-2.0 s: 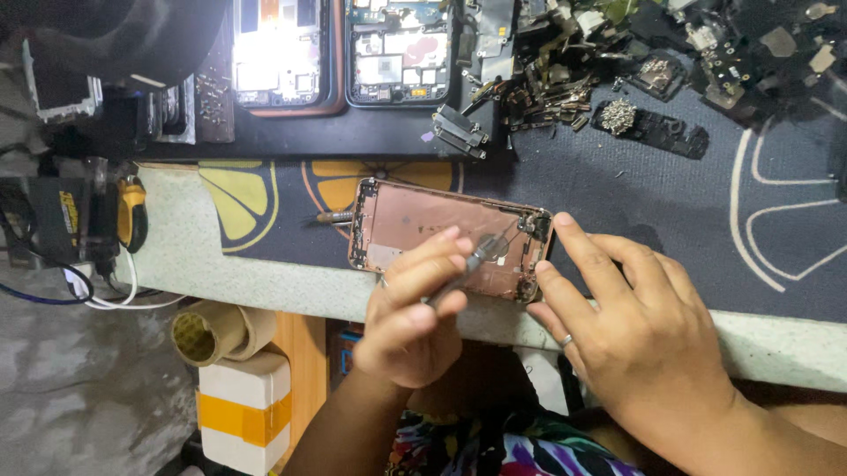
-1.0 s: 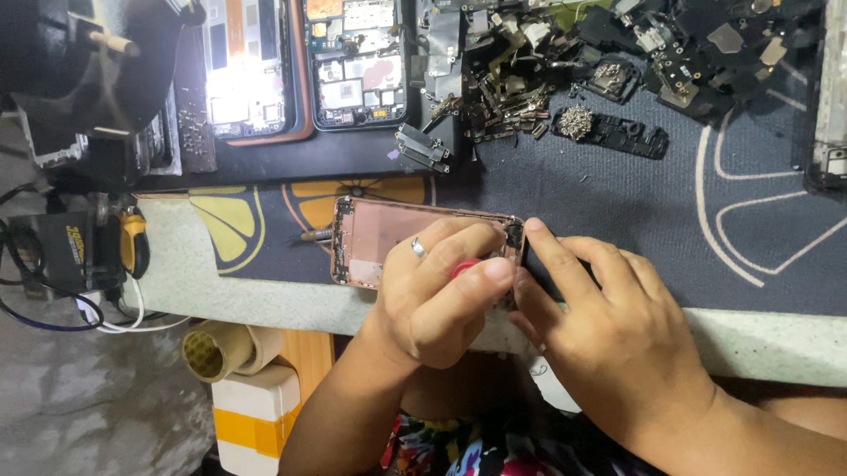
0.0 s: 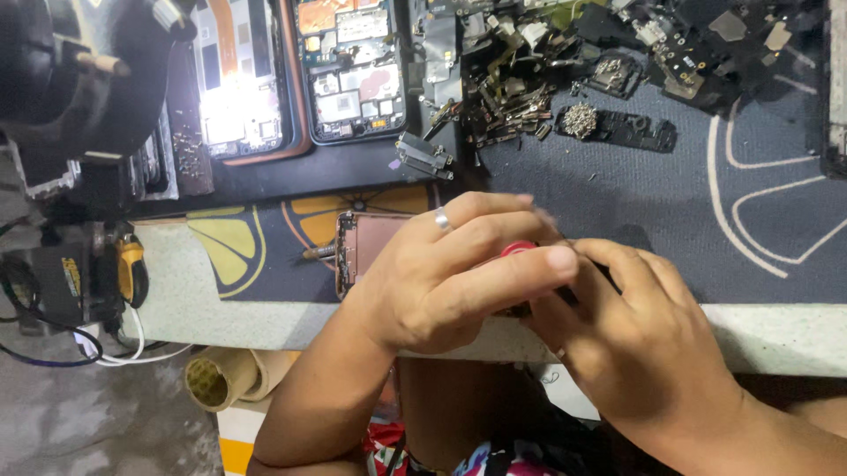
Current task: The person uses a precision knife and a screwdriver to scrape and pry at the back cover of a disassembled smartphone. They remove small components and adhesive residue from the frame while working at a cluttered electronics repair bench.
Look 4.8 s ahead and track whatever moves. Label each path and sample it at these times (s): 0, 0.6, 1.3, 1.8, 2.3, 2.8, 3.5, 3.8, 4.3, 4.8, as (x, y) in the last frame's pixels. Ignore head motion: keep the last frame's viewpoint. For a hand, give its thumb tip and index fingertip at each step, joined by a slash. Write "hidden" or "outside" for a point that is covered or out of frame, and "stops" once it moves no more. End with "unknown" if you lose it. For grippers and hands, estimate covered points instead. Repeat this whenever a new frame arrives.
rose gold phone back cover: (397, 251) (404, 260) (406, 263) (408, 264) (431, 265) (428, 275) (428, 275) (420, 280) (428, 281) (428, 280)
red-capped silver screwdriver: (519, 249) (536, 222) (532, 237) (517, 227) (488, 239) (454, 252) (392, 240) (396, 285) (417, 281) (412, 259)
left hand: (534, 278)/(573, 244) (547, 266)/(568, 226) (542, 270)/(569, 241) (517, 251)/(550, 230) (515, 229)/(497, 193) (494, 259)/(420, 225) (440, 227)/(338, 218) (431, 272)/(343, 281) (445, 268)/(381, 285) (432, 254)/(355, 249)
right hand: (553, 314)/(533, 278) (538, 327)/(535, 293) (539, 336)/(539, 297) (536, 340)/(533, 285) (537, 330)/(539, 285) (534, 257)/(537, 234) (523, 287)/(528, 221) (508, 311)/(494, 228) (515, 309)/(500, 236) (510, 310)/(503, 234)

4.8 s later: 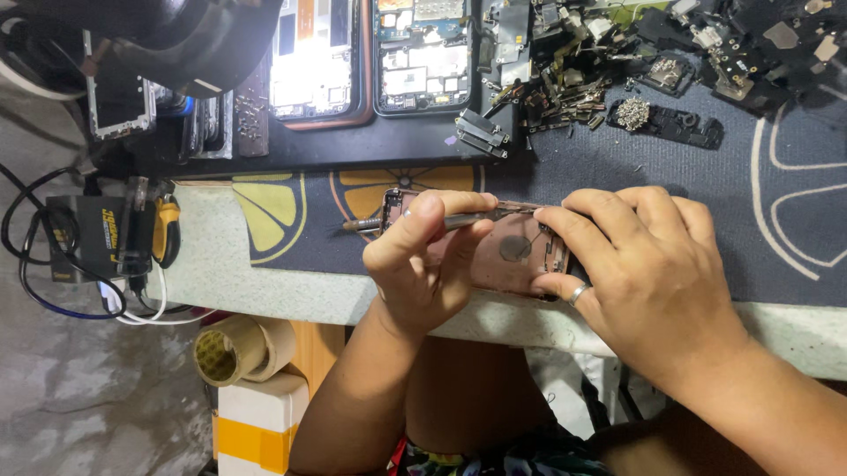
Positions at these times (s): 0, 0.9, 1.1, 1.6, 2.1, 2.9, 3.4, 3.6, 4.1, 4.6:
red-capped silver screwdriver: (468, 219) (516, 249) (494, 210) (494, 221) (499, 239) (495, 212) (505, 245) (506, 257) (507, 221) (481, 244)
left hand: (481, 223)/(425, 198) (509, 250)/(503, 260) (506, 214)/(467, 188) (507, 228)/(451, 197) (516, 234)/(480, 229) (516, 209)/(480, 187) (525, 238)/(503, 245) (525, 248)/(515, 260) (512, 224)/(477, 211) (492, 242)/(438, 248)
right hand: (545, 290)/(549, 213) (543, 287)/(580, 178) (545, 289)/(579, 180) (548, 292)/(571, 183) (549, 289)/(553, 204) (541, 284)/(550, 203) (543, 288)/(552, 206) (544, 285)/(550, 205) (541, 287)/(553, 204) (545, 294)/(568, 187)

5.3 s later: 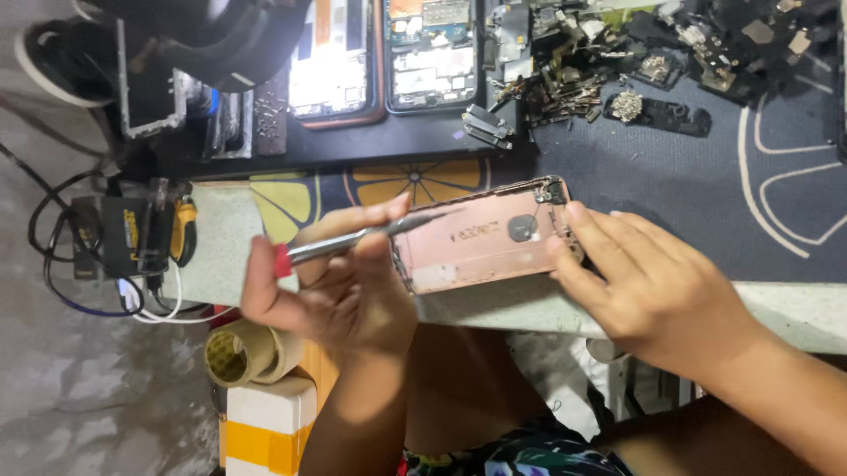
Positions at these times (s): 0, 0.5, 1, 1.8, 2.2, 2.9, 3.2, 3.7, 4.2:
rose gold phone back cover: (482, 235) (514, 318) (519, 334) (520, 334) (521, 336) (520, 337) (517, 335) (517, 337) (514, 318)
red-capped silver screwdriver: (364, 237) (416, 309) (425, 255) (449, 274) (453, 283) (449, 284) (448, 283) (445, 282) (430, 280)
left hand: (372, 236)/(274, 242) (406, 325)/(349, 331) (404, 266)/(372, 259) (464, 280)/(435, 291) (479, 305)/(448, 303) (459, 294)/(428, 307) (454, 294)/(422, 304) (463, 295)/(430, 304) (429, 317)/(397, 311)
right hand: (587, 271)/(560, 236) (625, 282)/(604, 253) (622, 270)/(617, 252) (605, 301)/(615, 254) (605, 313)/(614, 262) (613, 299)/(609, 258) (615, 294)/(608, 263) (613, 293)/(605, 262) (616, 294)/(600, 287)

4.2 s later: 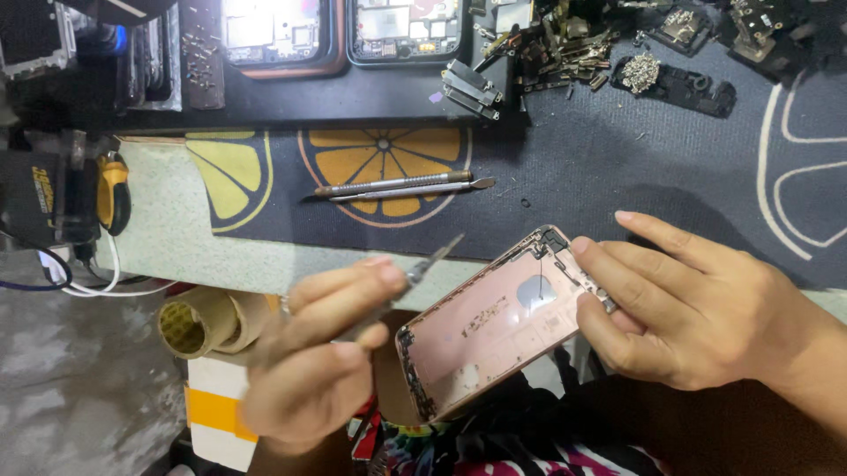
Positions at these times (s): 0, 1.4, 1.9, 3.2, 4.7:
rose gold phone back cover: (492, 321) (497, 325) (494, 321) (493, 320) (488, 288)
red-capped silver screwdriver: (397, 290) (433, 232) (435, 225) (449, 221) (441, 284)
left hand: (394, 332)/(354, 331) (418, 228)/(392, 213) (417, 216)/(390, 197) (443, 215)/(421, 197) (423, 316)/(399, 311)
right hand: (608, 302)/(591, 293) (606, 310)/(593, 299) (603, 307)/(581, 298) (598, 320)/(592, 301) (585, 308)/(563, 278)

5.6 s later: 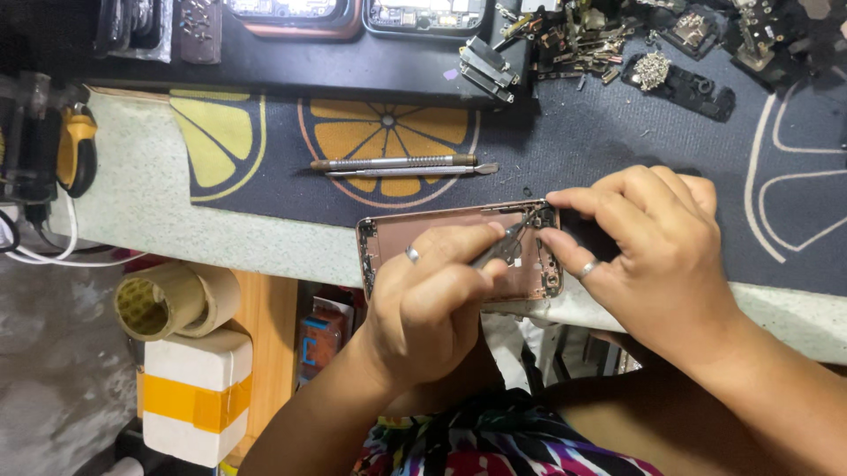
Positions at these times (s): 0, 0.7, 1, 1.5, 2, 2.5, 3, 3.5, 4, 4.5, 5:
rose gold phone back cover: (459, 254) (475, 263) (475, 262) (481, 263) (486, 255) (487, 259) (486, 256) (487, 255) (485, 255) (493, 255) (512, 270)
red-capped silver screwdriver: (500, 246) (477, 223) (477, 222) (415, 150) (410, 141) (421, 162) stops
metal precision knife: (390, 163) (390, 163) (390, 163) (390, 163) (390, 163) (390, 163) (390, 163) (206, 121) (467, 325) (495, 305) (470, 300)
left hand: (500, 266)/(466, 268) (451, 233)/(450, 224) (454, 226)/(456, 214) (401, 150)/(399, 147) (391, 193)/(399, 181) (301, 187)/(303, 173) (329, 177)/(325, 163) (311, 222)/(271, 175) (520, 280)/(524, 264) (515, 302)/(538, 274) (485, 424)/(517, 265)
right hand: (547, 238)/(558, 202) (552, 234)/(557, 205) (553, 230)/(560, 203) (564, 235)/(574, 205) (576, 242)/(582, 199) (592, 216)/(605, 208) (600, 216)/(605, 199) (587, 234)/(591, 204) (578, 250)/(586, 202) (575, 233)/(583, 201) (577, 223)/(574, 188)

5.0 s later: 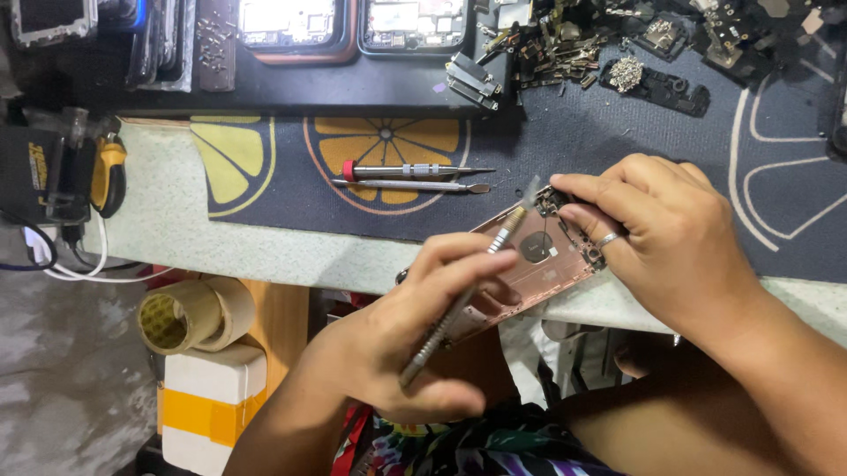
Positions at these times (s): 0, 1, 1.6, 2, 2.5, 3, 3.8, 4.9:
rose gold phone back cover: (506, 267) (508, 263) (515, 261) stops
metal precision knife: (463, 294) (494, 236) (505, 226) (509, 224) (518, 221) (521, 220) (521, 222) (518, 229)
left hand: (480, 412)/(503, 256) (465, 279)/(491, 222) (467, 276)/(493, 220) (466, 272)/(496, 217) (462, 273)/(501, 217) (463, 272)/(502, 216) (465, 277)/(502, 215) (478, 273)/(504, 217)

